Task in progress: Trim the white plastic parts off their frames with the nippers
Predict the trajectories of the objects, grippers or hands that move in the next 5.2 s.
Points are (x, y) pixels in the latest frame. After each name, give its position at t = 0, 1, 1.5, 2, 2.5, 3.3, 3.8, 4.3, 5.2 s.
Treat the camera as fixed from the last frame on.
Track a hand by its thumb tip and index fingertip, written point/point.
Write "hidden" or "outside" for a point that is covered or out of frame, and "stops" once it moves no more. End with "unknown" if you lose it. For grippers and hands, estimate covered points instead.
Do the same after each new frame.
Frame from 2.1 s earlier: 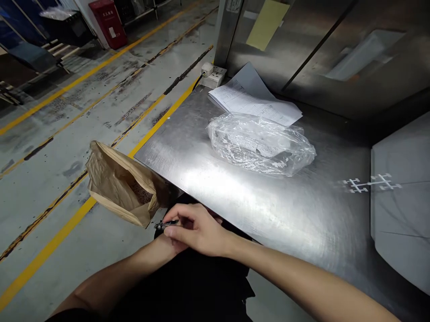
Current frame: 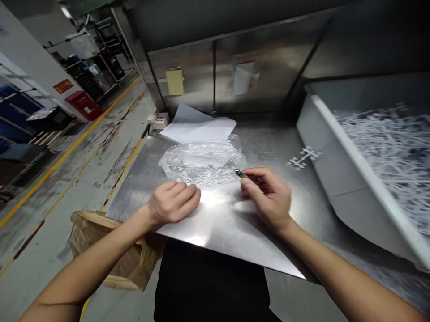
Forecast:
small metal nippers: (241, 174) (240, 165) (244, 167) (239, 170) (222, 177) (218, 186) (218, 186) (218, 185) (216, 188)
white plastic frame with parts: hidden hidden hidden (208, 183) (214, 188) (215, 197) stops
right hand: (241, 178)/(241, 174) (235, 166)/(238, 161) (243, 172)/(238, 168) (238, 175)/(236, 170) (222, 182)/(221, 178) (220, 189)/(217, 186) (221, 190)/(216, 186) (221, 186)/(217, 188) (219, 191)/(216, 189)

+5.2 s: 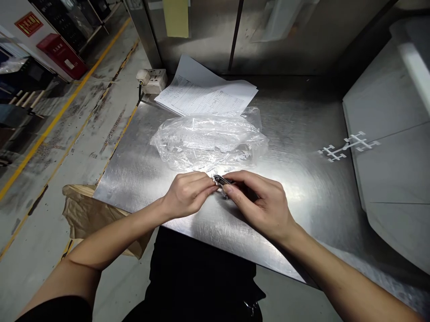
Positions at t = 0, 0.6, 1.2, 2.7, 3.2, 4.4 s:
small metal nippers: (220, 180) (220, 181) (224, 172) (227, 178) (230, 175) (227, 180)
white plastic frame with parts: (219, 187) (220, 188) (221, 184) (213, 173) stops
left hand: (216, 186)/(218, 190) (217, 186)/(216, 192) (216, 184)/(220, 184) (211, 176)/(213, 179) (210, 173)/(212, 175) (207, 175)/(211, 178)
right hand: (225, 184)/(221, 181) (224, 185)/(220, 183) (227, 174)/(225, 180) (231, 180)/(227, 179) (232, 176)/(231, 181) (230, 183)/(225, 179)

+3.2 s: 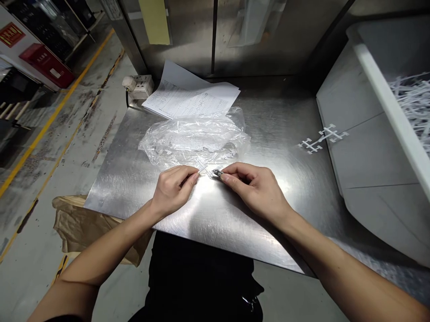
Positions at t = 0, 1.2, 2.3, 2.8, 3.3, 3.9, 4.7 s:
small metal nippers: (218, 174) (214, 179) (216, 172) (216, 173) (208, 172) (218, 170) (212, 178)
white plastic frame with parts: (205, 172) (202, 173) (212, 183) (213, 186) (204, 183) (212, 182) (210, 184)
left hand: (198, 174)/(200, 175) (196, 175)/(199, 178) (203, 186)/(207, 188) (204, 188)/(207, 190) (199, 191)/(207, 189) (204, 187)/(205, 190) (203, 187)/(206, 190)
right hand: (219, 174)/(219, 179) (217, 182)/(213, 178) (219, 175)/(216, 172) (218, 177)/(215, 173) (211, 177)/(211, 175) (217, 174)/(217, 177) (215, 182)/(213, 179)

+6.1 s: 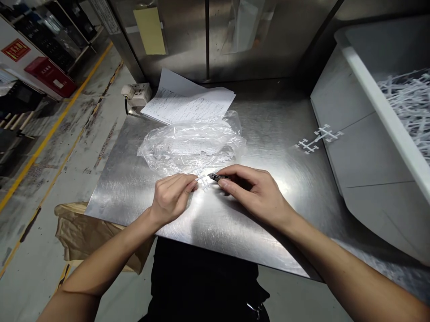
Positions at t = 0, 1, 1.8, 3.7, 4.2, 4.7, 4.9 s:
small metal nippers: (214, 177) (213, 181) (212, 185) (215, 178) (214, 169) (215, 164) (212, 164)
white plastic frame with parts: (204, 182) (202, 179) (201, 178) (90, 247) hidden hidden hidden
left hand: (194, 181)/(199, 185) (195, 182)/(199, 187) (194, 181)/(197, 185) (85, 253)/(81, 253) unknown
right hand: (218, 180)/(214, 177) (217, 181)/(213, 183) (215, 187)/(212, 184) (219, 185)/(216, 176) (216, 173)/(218, 170) (206, 169)/(213, 162) (203, 171)/(211, 161)

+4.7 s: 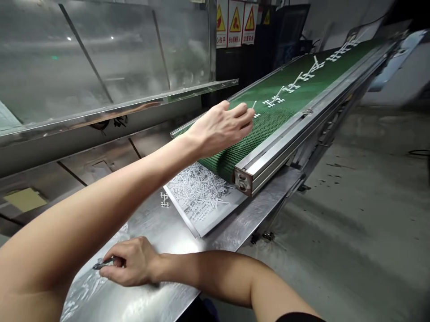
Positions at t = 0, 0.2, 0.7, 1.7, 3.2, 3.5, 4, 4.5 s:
small metal nippers: (105, 263) (104, 265) (108, 259) (111, 261) (108, 272) (107, 272) (113, 264) (110, 260)
white plastic frame with parts: (254, 113) (231, 127) (112, 205) (109, 275) (115, 278) (115, 279) (118, 273) (105, 274)
left hand: (235, 128)/(239, 129) (221, 133)/(215, 141) (106, 215)/(113, 208) (103, 279)/(108, 280) (107, 281)/(114, 284) (107, 280)/(111, 289) (111, 279)/(116, 284) (96, 281)/(103, 287)
right hand: (94, 275)/(103, 262) (94, 278)/(102, 263) (100, 267)/(107, 259) (113, 262)/(114, 261) (110, 271)/(111, 270) (109, 271)/(108, 271) (113, 263)/(118, 268) (111, 259)/(113, 260)

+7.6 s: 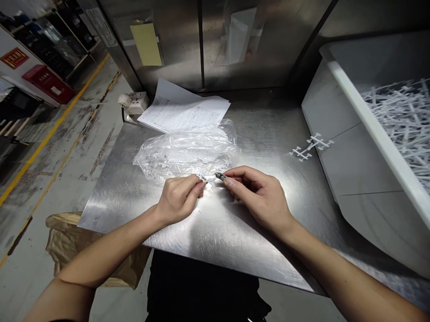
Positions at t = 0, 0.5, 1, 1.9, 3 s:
small metal nippers: (220, 176) (218, 180) (218, 182) (218, 181) (214, 185)
white plastic frame with parts: (206, 181) (215, 193) stops
left hand: (203, 184)/(201, 194) (209, 194)/(212, 200) (209, 196)/(212, 202) (211, 193)/(212, 200) (212, 192)/(207, 203)
right hand: (224, 178)/(222, 178) (222, 183)/(218, 180) (222, 185)/(218, 182) (220, 181)/(220, 186) (219, 187)/(216, 186)

